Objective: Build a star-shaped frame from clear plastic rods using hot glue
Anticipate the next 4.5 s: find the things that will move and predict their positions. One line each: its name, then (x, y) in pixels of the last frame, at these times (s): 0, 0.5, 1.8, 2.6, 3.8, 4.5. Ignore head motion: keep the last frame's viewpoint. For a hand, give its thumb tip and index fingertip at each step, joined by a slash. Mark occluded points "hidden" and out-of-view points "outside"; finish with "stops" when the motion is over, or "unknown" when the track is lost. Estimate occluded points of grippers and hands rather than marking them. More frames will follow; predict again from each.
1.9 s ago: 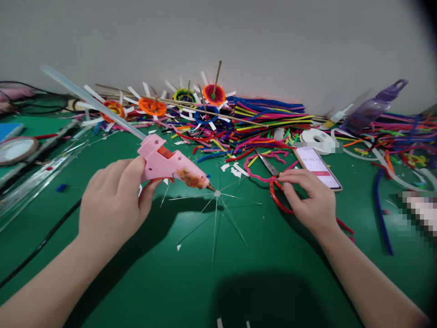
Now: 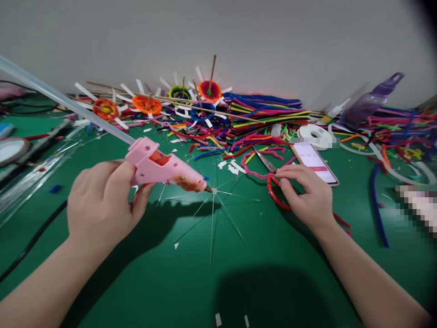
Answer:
left hand: (143, 185)/(144, 171) (145, 187)/(144, 175) (152, 187)/(149, 179) (151, 188)/(140, 177) (145, 186)/(146, 180) (143, 183)/(143, 178)

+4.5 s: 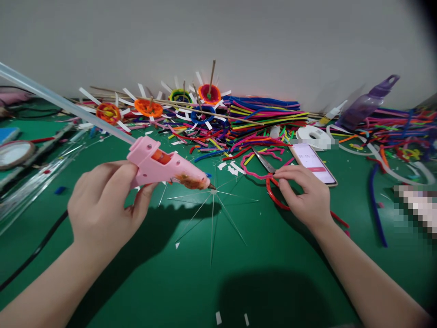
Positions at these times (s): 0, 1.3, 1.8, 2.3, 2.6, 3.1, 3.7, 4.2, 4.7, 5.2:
pink hot glue gun: (161, 166) (161, 166) (162, 170) (164, 172) (163, 173) (165, 175) (165, 177) (164, 176) (162, 176) (164, 178)
left hand: (146, 185)/(145, 179) (152, 186)/(143, 176) (145, 186)/(144, 183) (151, 190)/(143, 180) (151, 188)/(142, 179) (151, 191)/(144, 182) (150, 189)/(145, 182) (150, 187)/(143, 187) (149, 187)/(140, 192) (144, 189)/(142, 191)

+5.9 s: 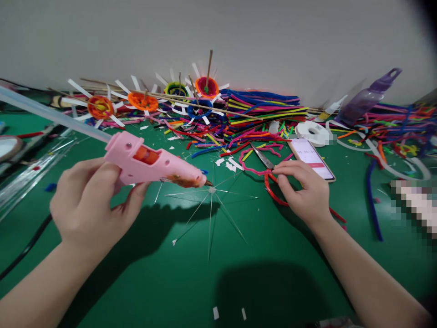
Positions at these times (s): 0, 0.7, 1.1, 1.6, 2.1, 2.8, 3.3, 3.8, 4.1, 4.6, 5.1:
pink hot glue gun: (147, 164) (140, 152) (160, 159) (158, 161) (160, 160) (160, 160) (153, 157) (159, 160) (159, 160) (157, 159) (154, 157)
left hand: (137, 185)/(128, 188) (157, 177)/(133, 157) (168, 181)/(150, 165) (162, 182)/(148, 167) (161, 181)/(147, 166) (162, 181)/(148, 163) (159, 180)/(142, 162) (161, 182)/(145, 163) (161, 181)/(145, 162) (161, 180)/(144, 160) (160, 180)/(142, 159)

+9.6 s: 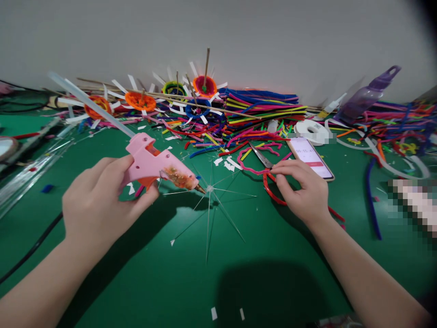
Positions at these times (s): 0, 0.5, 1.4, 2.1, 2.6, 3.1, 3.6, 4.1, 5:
pink hot glue gun: (153, 164) (150, 163) (96, 137) (103, 134) (107, 132) (107, 133) (99, 132) stops
bent pink pipe cleaner: (241, 156) (241, 156) (241, 156) (241, 156) (241, 156) (241, 159) (262, 129) (267, 72) (247, 97)
left hand: (153, 185)/(141, 165) (150, 182)/(137, 162) (117, 158)/(80, 140) unknown
right hand: (279, 175)/(272, 174) (279, 175)/(272, 174) (279, 175)/(271, 173) (280, 175)/(273, 173) (275, 174)/(272, 167) (266, 176)/(264, 174) (284, 120)/(282, 126) (306, 54)/(289, 69) (242, 110)/(242, 102)

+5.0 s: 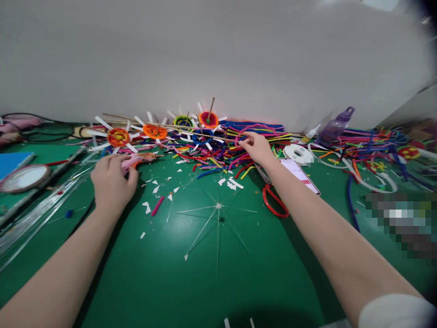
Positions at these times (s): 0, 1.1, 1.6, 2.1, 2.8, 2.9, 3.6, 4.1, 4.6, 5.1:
bent pink pipe cleaner: (244, 132) (255, 141) stops
scissors with red and yellow handles: (268, 184) (268, 184) (268, 184) (268, 184) (268, 184) (268, 184) (269, 184) (269, 173) (273, 177) (257, 193)
left hand: (135, 167)/(131, 157) (194, 208)/(200, 203) (204, 212)/(211, 203) (202, 211)/(208, 207) (203, 206)/(207, 206) (201, 206)/(205, 205) (198, 208)/(204, 207) (204, 215)/(206, 221) (200, 213)/(196, 231) (190, 210)/(188, 229)
right hand: (241, 141)/(241, 135) (239, 206)/(232, 197) (239, 209)/(232, 196) (241, 205)/(234, 196) (255, 192)/(250, 186) (265, 186)/(262, 181) (271, 194)/(281, 194) (271, 187)/(280, 177) (264, 191)/(278, 183) (260, 202)/(263, 186)

